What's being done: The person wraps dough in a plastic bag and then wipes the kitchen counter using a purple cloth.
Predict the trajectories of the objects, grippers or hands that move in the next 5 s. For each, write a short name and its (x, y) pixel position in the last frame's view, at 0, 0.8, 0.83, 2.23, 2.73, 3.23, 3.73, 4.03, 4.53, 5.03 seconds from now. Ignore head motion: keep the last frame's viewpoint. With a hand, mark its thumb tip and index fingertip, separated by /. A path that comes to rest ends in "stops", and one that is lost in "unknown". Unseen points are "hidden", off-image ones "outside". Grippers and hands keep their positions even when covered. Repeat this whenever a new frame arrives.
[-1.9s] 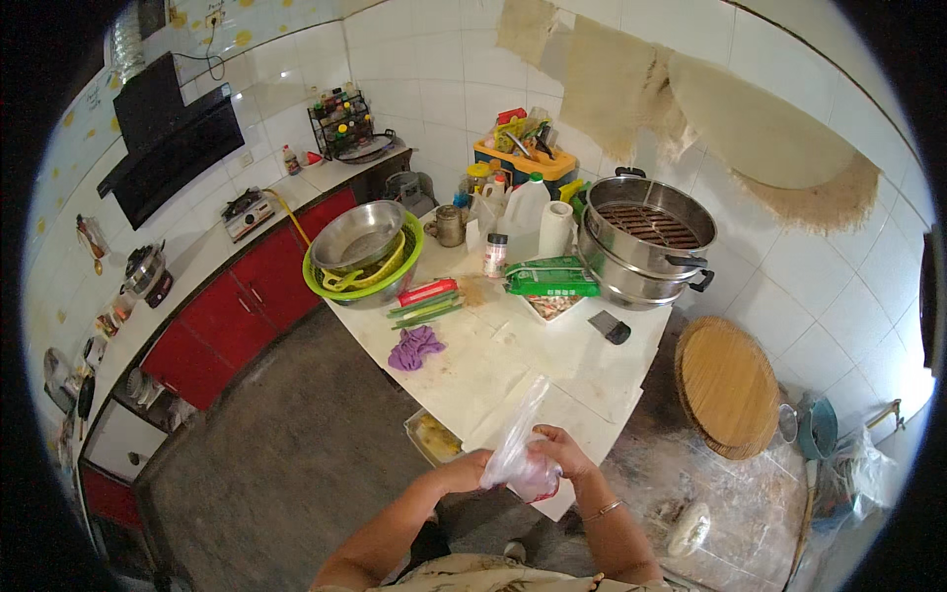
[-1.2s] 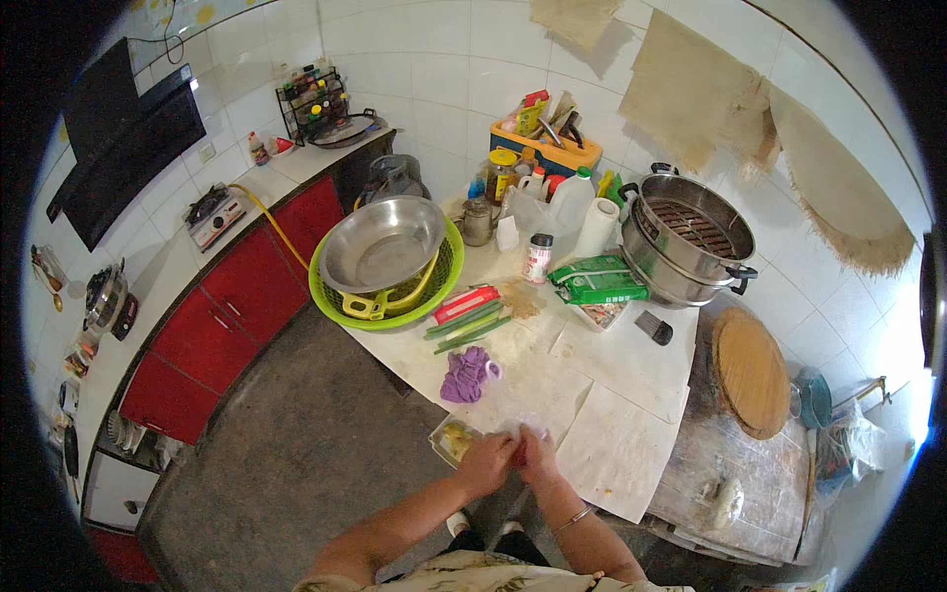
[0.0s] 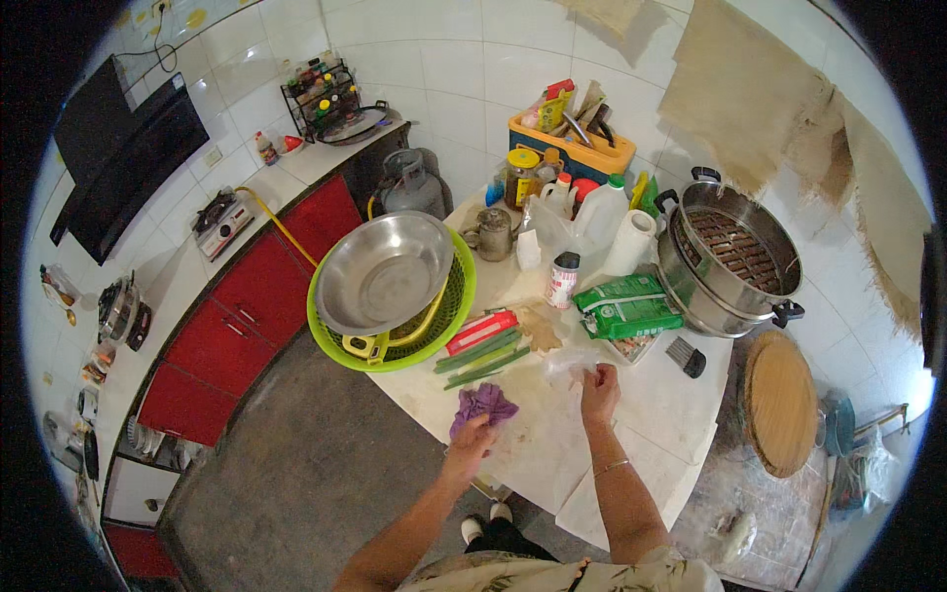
clear plastic bag with red print: (571, 364) (551, 333) stops
purple cloth: (484, 407) (489, 407) (487, 407) (481, 414) (481, 414) (481, 414) (491, 407) (489, 410) (491, 409) (501, 429)
small white-and-pink bottle with black cap: (562, 280) (562, 280) (562, 280) (556, 407) (548, 423) (522, 421) (551, 289) (522, 278) (518, 270) (518, 270)
left hand: (494, 432)/(493, 421) (485, 440)/(480, 409) (483, 441)/(480, 410) (525, 442)/(530, 416) (515, 461)/(505, 429) (503, 453)/(481, 410) (487, 455)/(496, 418) (481, 458)/(494, 421) (484, 450)/(497, 422) (481, 418)/(493, 413)
right hand: (589, 374)/(595, 371) (589, 308)/(591, 302) (585, 296)/(588, 291) (595, 407)/(577, 352) (591, 404)/(568, 368) (551, 406)/(547, 375) (542, 289)/(562, 264) (518, 273)/(532, 248) (534, 290)/(548, 264) (512, 439)/(512, 418)

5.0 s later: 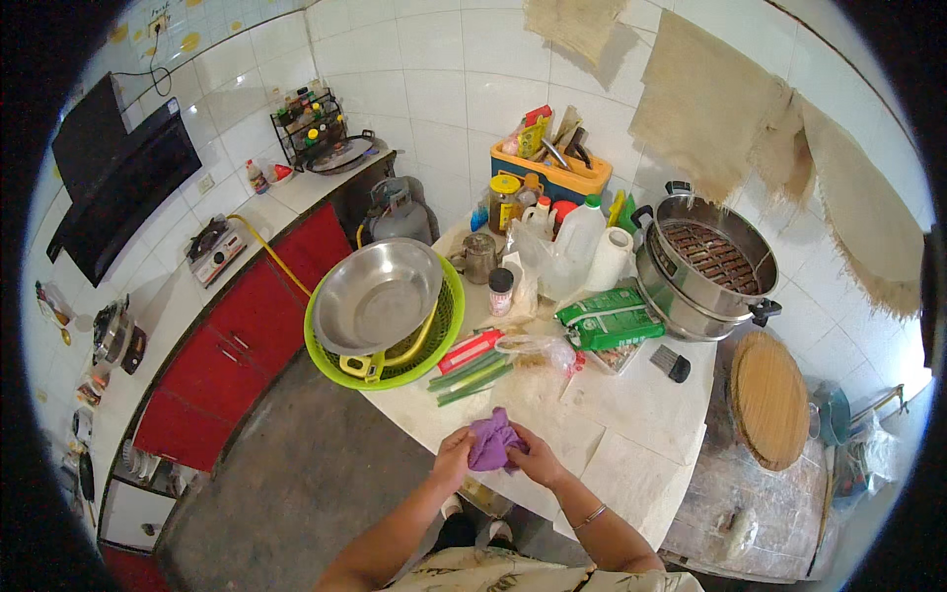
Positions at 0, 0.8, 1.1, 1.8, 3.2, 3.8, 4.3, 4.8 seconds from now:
purple cloth: (493, 441) (486, 432) (506, 451) (456, 483) (289, 424) (228, 347) (243, 301) (239, 261)
left hand: (472, 432)/(484, 428) (458, 451)/(458, 444) (439, 463)/(436, 454) (424, 477)/(425, 470) (281, 427)/(291, 426) (217, 359)/(224, 353) (236, 300)/(242, 298) (233, 253)/(241, 256)
right hand: (504, 451)/(503, 431) (490, 453)/(485, 430) (525, 461)/(524, 444) (469, 488)/(461, 466) (306, 412)/(303, 419) (232, 326)/(233, 332) (260, 293)/(259, 299) (254, 254)/(253, 260)

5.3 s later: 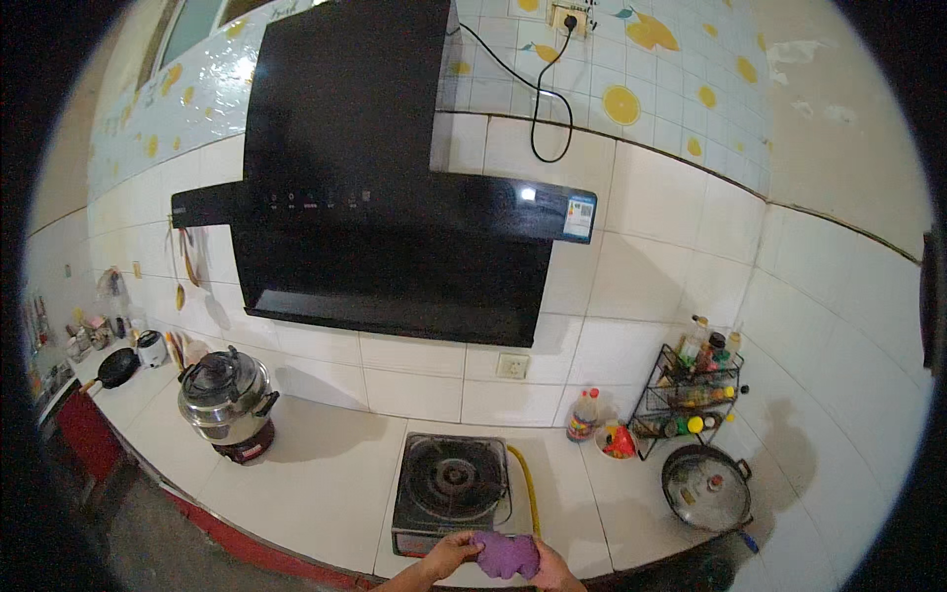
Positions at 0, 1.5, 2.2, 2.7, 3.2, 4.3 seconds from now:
purple cloth: (506, 555) (631, 540) (626, 520) (641, 550) (606, 535) (532, 439)
left hand: (479, 539)/(487, 542) outside (553, 580)/(550, 578) (565, 591)/(561, 588) outside (524, 580)/(502, 578)
right hand: (531, 544)/(513, 539) (616, 550)/(618, 536) (611, 536)/(614, 518) (628, 571)/(630, 551) (603, 556)/(602, 533) (525, 454)/(524, 439)

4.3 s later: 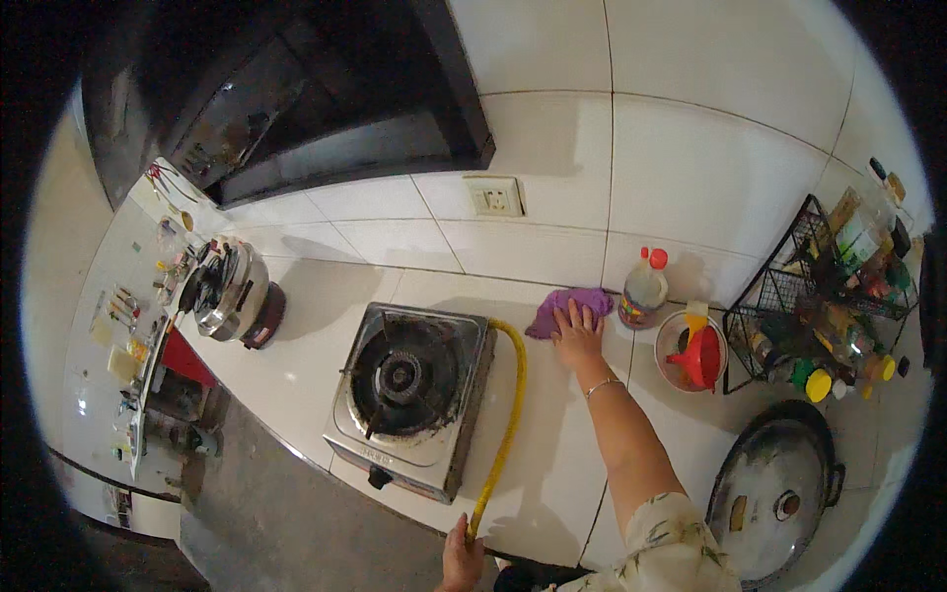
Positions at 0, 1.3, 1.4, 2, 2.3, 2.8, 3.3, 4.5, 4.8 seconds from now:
purple cloth: (570, 311) (616, 530) (672, 484) (624, 500) (552, 518) (489, 515) (481, 520) (339, 421) (343, 433)
yellow gas hose: (507, 440) (482, 492) stops
left hand: (466, 529)/(453, 512) (476, 553)/(459, 532) (464, 561)/(451, 540) (419, 569)/(410, 555) (417, 573)/(412, 560) (392, 579)/(389, 571) (397, 590)/(394, 583) (320, 488)/(307, 462) (340, 468)/(335, 441)
right hand: (554, 335)/(559, 309) (605, 547)/(612, 527) (648, 498)/(665, 479) (611, 514)/(621, 500) (546, 530)/(548, 514) (492, 528)/(486, 510) (481, 534)/(476, 519) (340, 447)/(338, 421) (353, 461)/(344, 438)

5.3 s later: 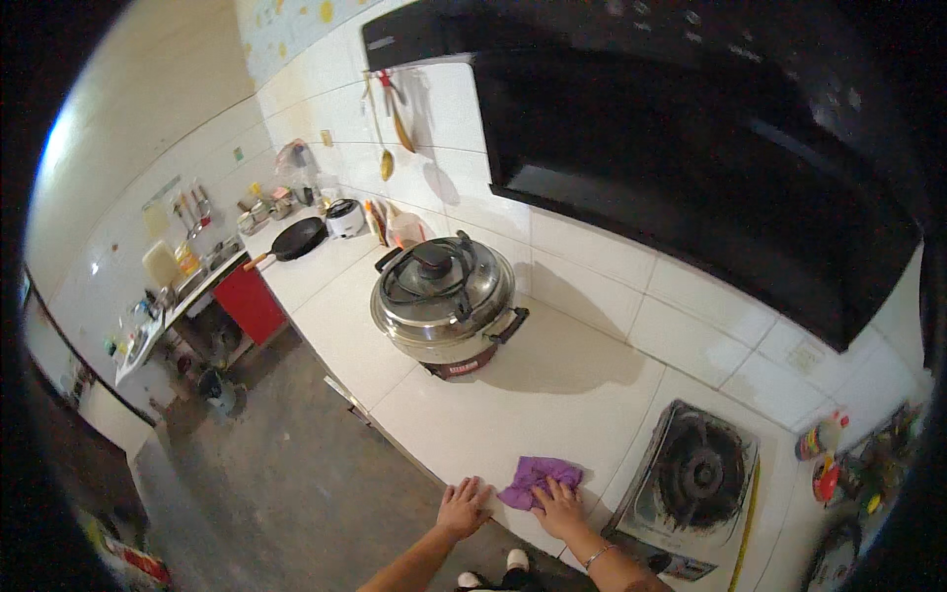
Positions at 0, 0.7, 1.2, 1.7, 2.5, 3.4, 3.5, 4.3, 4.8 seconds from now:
purple cloth: (540, 480) (535, 484) (488, 470) (500, 445) (533, 426) (510, 455) (522, 426) (573, 439) (659, 363)
left hand: (488, 514)/(487, 487) (445, 478)/(441, 450) (434, 481)/(444, 455) (429, 481)/(439, 455) (428, 473)/(424, 443) (418, 478)/(417, 445) (423, 478)/(422, 444) (419, 473)/(417, 441) (413, 471)/(410, 440)
right hand: (534, 509)/(536, 488) (523, 504)/(535, 484) (469, 491)/(480, 473) (474, 465)/(490, 444) (515, 452)/(524, 430) (495, 478)/(502, 455) (507, 442)/(513, 419) (549, 458)/(564, 439) (663, 367)/(670, 364)

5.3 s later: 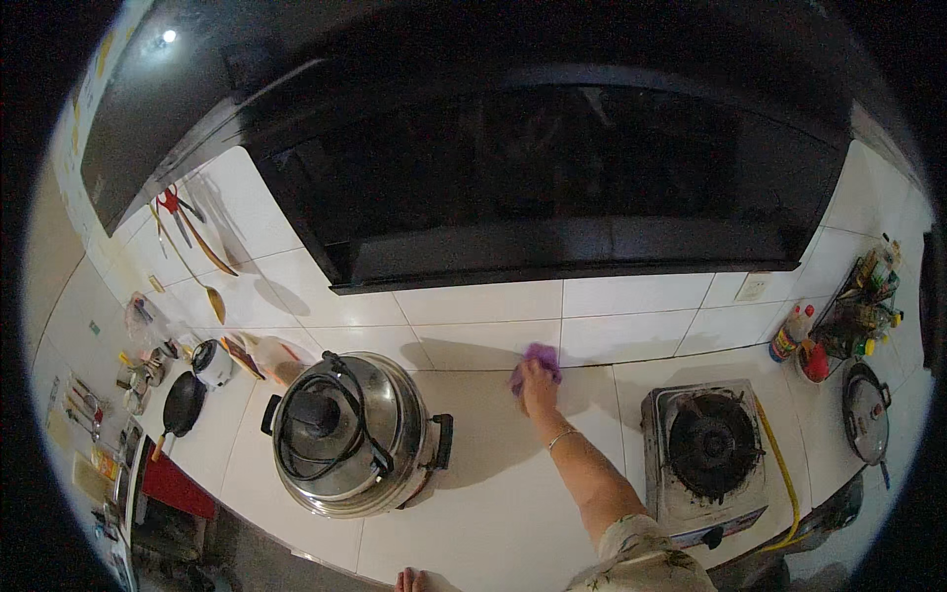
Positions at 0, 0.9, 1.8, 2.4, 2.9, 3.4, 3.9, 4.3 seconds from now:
purple cloth: (536, 370) (525, 507) (437, 543) (376, 535) (397, 532) (357, 492) (289, 497) (342, 518)
left hand: outside/(418, 573) outside/(426, 569) outside/(429, 571) (397, 552)/(382, 534) (415, 559)/(408, 531) (377, 507)/(367, 485) (309, 505)/(295, 490) (354, 543)/(350, 520)
right hand: (522, 384)/(524, 367) (523, 540)/(519, 518) (452, 574)/(433, 555) (467, 569)/(474, 544) (437, 565)/(441, 544) (438, 566)/(447, 545) (443, 573)/(453, 548) (448, 565)/(457, 543)

